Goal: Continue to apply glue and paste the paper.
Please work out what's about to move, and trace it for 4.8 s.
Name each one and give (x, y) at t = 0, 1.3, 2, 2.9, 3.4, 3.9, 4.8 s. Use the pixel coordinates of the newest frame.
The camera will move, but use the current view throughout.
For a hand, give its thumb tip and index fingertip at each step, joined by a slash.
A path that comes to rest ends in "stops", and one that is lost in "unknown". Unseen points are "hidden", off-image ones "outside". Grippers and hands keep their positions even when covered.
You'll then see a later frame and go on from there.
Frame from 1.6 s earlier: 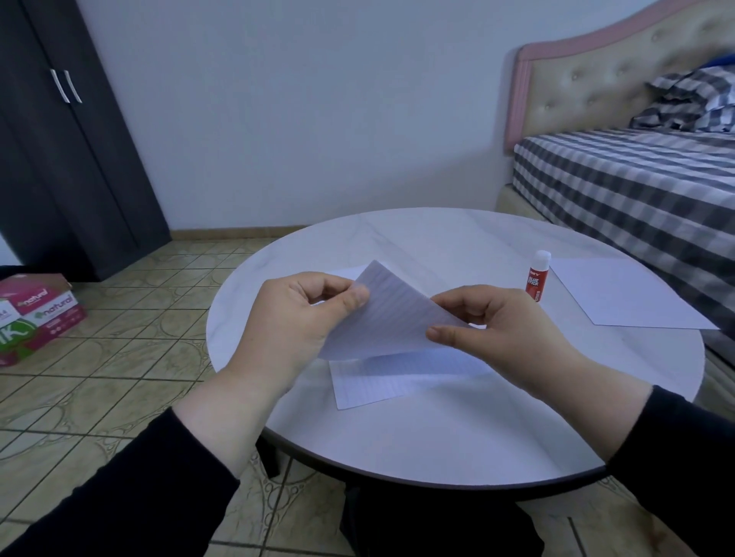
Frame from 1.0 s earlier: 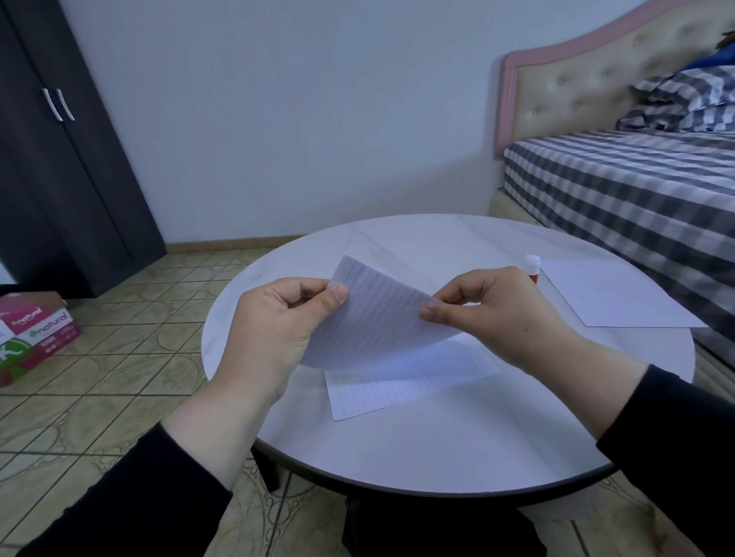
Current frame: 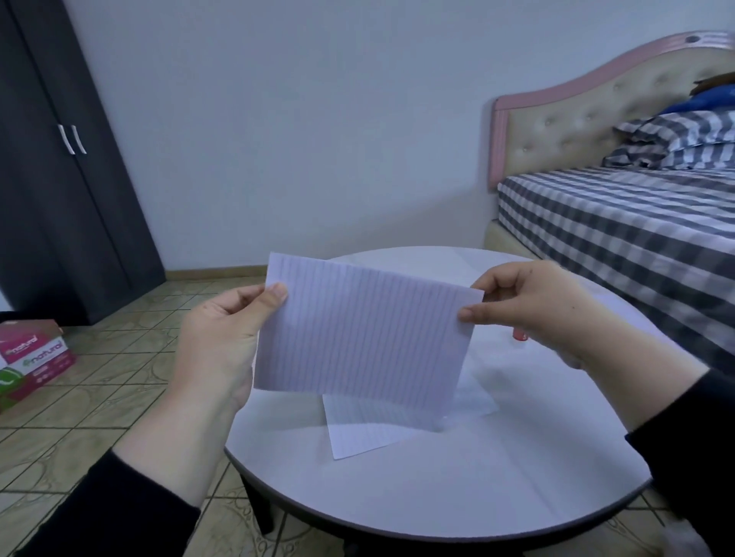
lined paper sheet with plain back: (365, 339) (437, 358) (453, 363) (454, 372) (448, 373) (448, 364) (436, 348)
left hand: (281, 282)/(279, 285) (448, 298)/(431, 305) (441, 290)/(433, 284) (452, 281)/(444, 249) (448, 283)/(430, 246) (410, 310)/(405, 312) (341, 309)/(332, 313)
right hand: (461, 321)/(473, 312) (475, 286)/(476, 291) (474, 269)/(472, 261) (467, 266)/(473, 264) (461, 267)/(470, 250) (489, 249)/(493, 238) (518, 261)/(512, 262)

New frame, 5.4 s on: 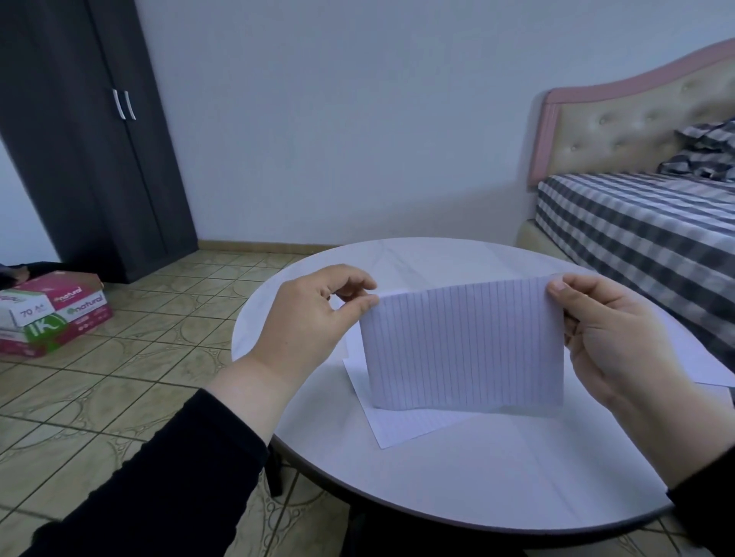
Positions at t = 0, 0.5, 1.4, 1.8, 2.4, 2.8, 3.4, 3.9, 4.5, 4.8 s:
lined paper sheet with plain back: (463, 348) (466, 349) (459, 430) (472, 424) (475, 422) (464, 421) (490, 424) stops
left hand: (372, 298)/(374, 288) (371, 303)/(377, 294) (370, 366)/(379, 365) (469, 429)/(469, 387) (472, 434)/(463, 381) (436, 428)/(425, 383) (475, 428)/(462, 376) (487, 445)/(477, 383) stops
right hand: (552, 281)/(545, 282) (555, 285)/(547, 285) (512, 361)/(518, 369) (507, 360)/(514, 368) (486, 374)/(467, 367) (504, 375)/(487, 361) (504, 393)/(487, 357) (564, 458)/(525, 398) (553, 422)/(526, 408) (554, 419)/(524, 403)

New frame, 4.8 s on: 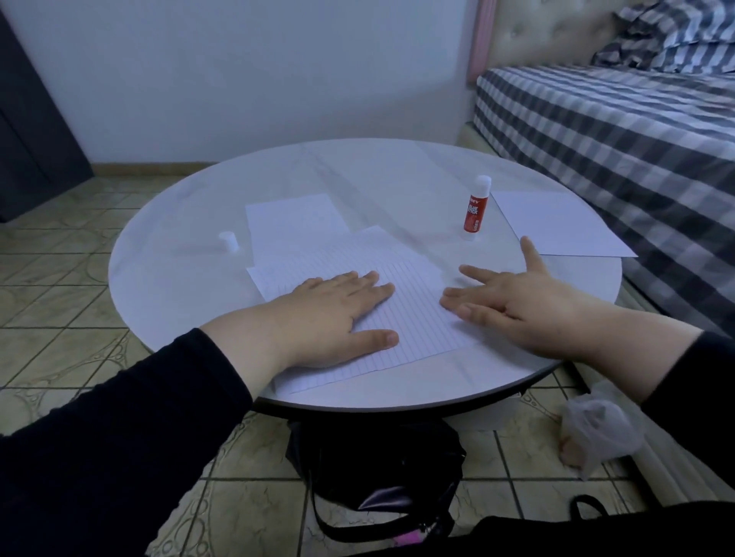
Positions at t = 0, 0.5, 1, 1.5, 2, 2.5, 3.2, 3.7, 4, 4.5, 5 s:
lined paper sheet with plain back: (404, 316) (404, 316) (404, 316) (404, 316) (370, 312) (370, 307) stops
left hand: (393, 337)/(392, 282) (390, 334)/(392, 281) (390, 333)/(392, 281) (388, 333)/(391, 284) (377, 385)/(411, 349) (320, 390)/(350, 334) (289, 387)/(326, 340) (291, 319)/(314, 288) (299, 333)/(323, 297) (340, 327)/(338, 277) (342, 356)/(338, 274)
right hand: (460, 302)/(436, 292) (457, 320)/(421, 293) (444, 313)/(418, 292) (447, 327)/(421, 305) (454, 324)/(425, 296) (426, 324)/(402, 296) (367, 324)/(346, 288) (368, 328)/(341, 291) (367, 328)/(340, 291) (368, 308)/(369, 265) (395, 326)/(381, 262)

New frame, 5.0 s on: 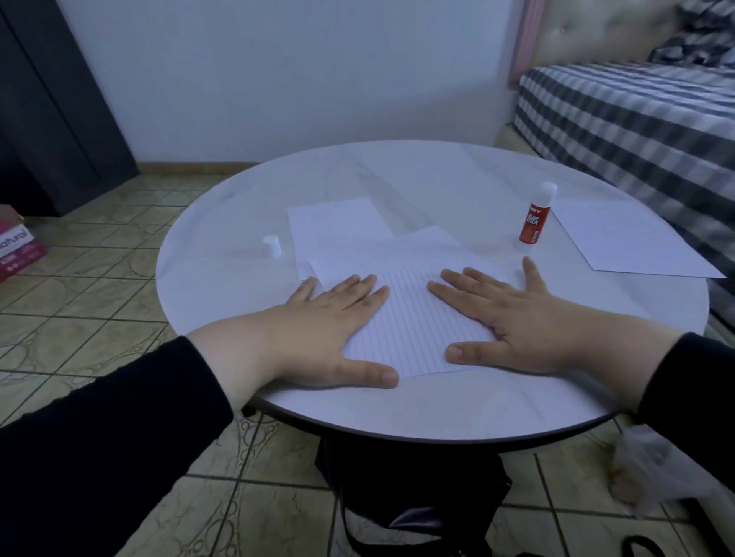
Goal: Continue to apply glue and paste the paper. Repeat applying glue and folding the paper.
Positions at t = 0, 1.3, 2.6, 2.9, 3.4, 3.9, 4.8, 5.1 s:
lined paper sheet with plain back: (419, 316) (439, 306) (509, 251) (481, 232) (447, 261) (661, 319) (641, 235) (629, 246)
left hand: (394, 377)/(387, 285) (376, 281)/(347, 197) (440, 285)/(463, 193) (396, 187)/(427, 169) (347, 145)/(358, 70) (513, 219)/(521, 193) (499, 275)/(469, 242) (499, 276)/(470, 242)
right hand: (453, 348)/(433, 275) (477, 324)/(464, 273) (536, 197)/(521, 182) (531, 192)/(520, 172) (539, 201)/(529, 172) (707, 260)/(698, 247) (697, 232)/(685, 224) (699, 251)/(683, 266)

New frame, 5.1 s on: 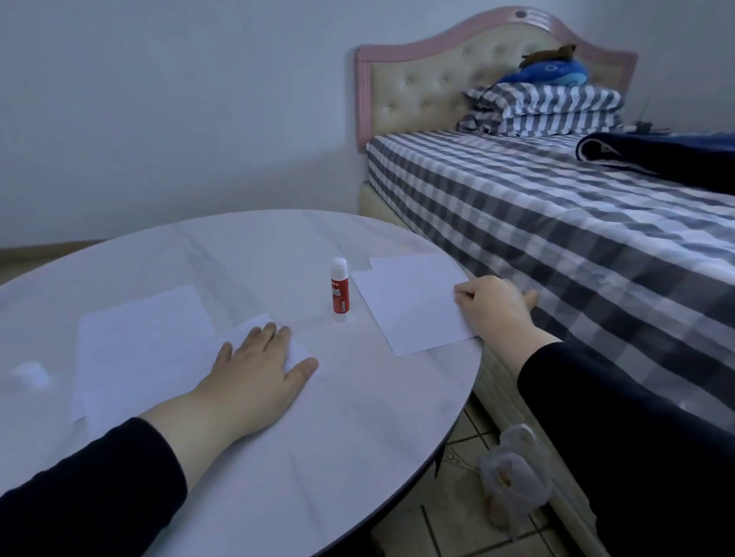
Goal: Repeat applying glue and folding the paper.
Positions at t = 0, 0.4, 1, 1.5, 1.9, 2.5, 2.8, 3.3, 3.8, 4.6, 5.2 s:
lined paper sheet with plain back: (416, 304) (402, 314) stops
lined paper sheet: (207, 373) (237, 385) (187, 409) (196, 454) (234, 434) stops
red glue stick: (340, 291) (340, 291) (340, 291) (340, 291) (340, 291) (329, 290) (317, 324) (299, 329) (297, 325) (293, 330) (317, 335)
left hand: (309, 355)/(286, 320) (280, 361)/(266, 332) (131, 502)/(159, 413) outside/(154, 477) (172, 491)/(203, 434) (208, 474)/(245, 402) (217, 458)/(236, 409) (253, 457)/(268, 385) stops
right hand: (476, 294)/(470, 309) (447, 289)/(439, 302) (232, 409)/(236, 371) (257, 460)/(243, 437) (341, 300)/(355, 298) (319, 307)/(335, 289) (319, 334)/(321, 318) (293, 337)/(298, 310) (294, 317)/(293, 268) (287, 331)/(285, 284) (311, 334)/(312, 287)

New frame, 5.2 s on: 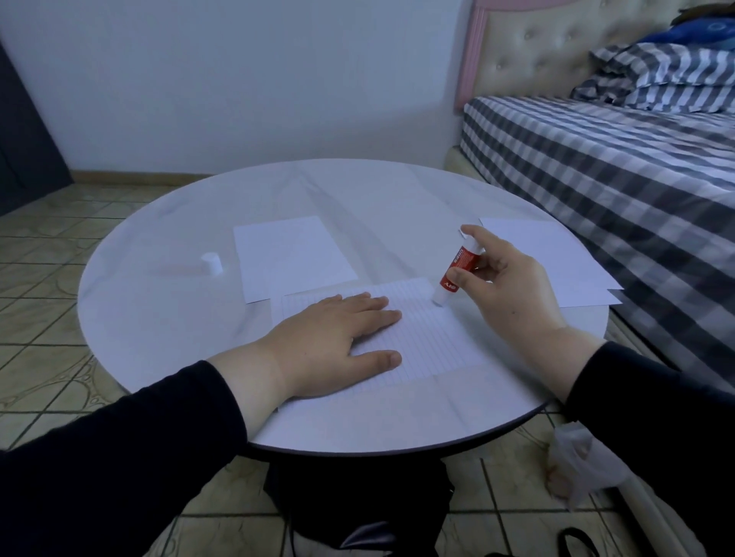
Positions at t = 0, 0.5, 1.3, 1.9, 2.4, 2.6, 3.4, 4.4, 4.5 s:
lined paper sheet: (385, 339) (385, 339) (385, 339) (405, 351) (413, 346) stops
red glue stick: (458, 270) (472, 280) (485, 306) (526, 282) (479, 274) (473, 279) (468, 308) (491, 326) (482, 344)
left hand: (399, 354)/(402, 308) (397, 354)/(402, 310) (396, 355)/(401, 311) (405, 349)/(420, 297) (424, 370)/(418, 312) (426, 368)/(417, 310) (410, 345)/(410, 305) (412, 339)/(405, 299) (411, 337)/(404, 299)
right hand: (452, 268)/(459, 225) (462, 283)/(472, 234) (473, 309)/(479, 255) (513, 277)/(529, 235) (473, 272)/(480, 229) (465, 277)/(473, 232) (459, 306)/(461, 257) (478, 324)/(483, 266) (468, 343)/(468, 283)

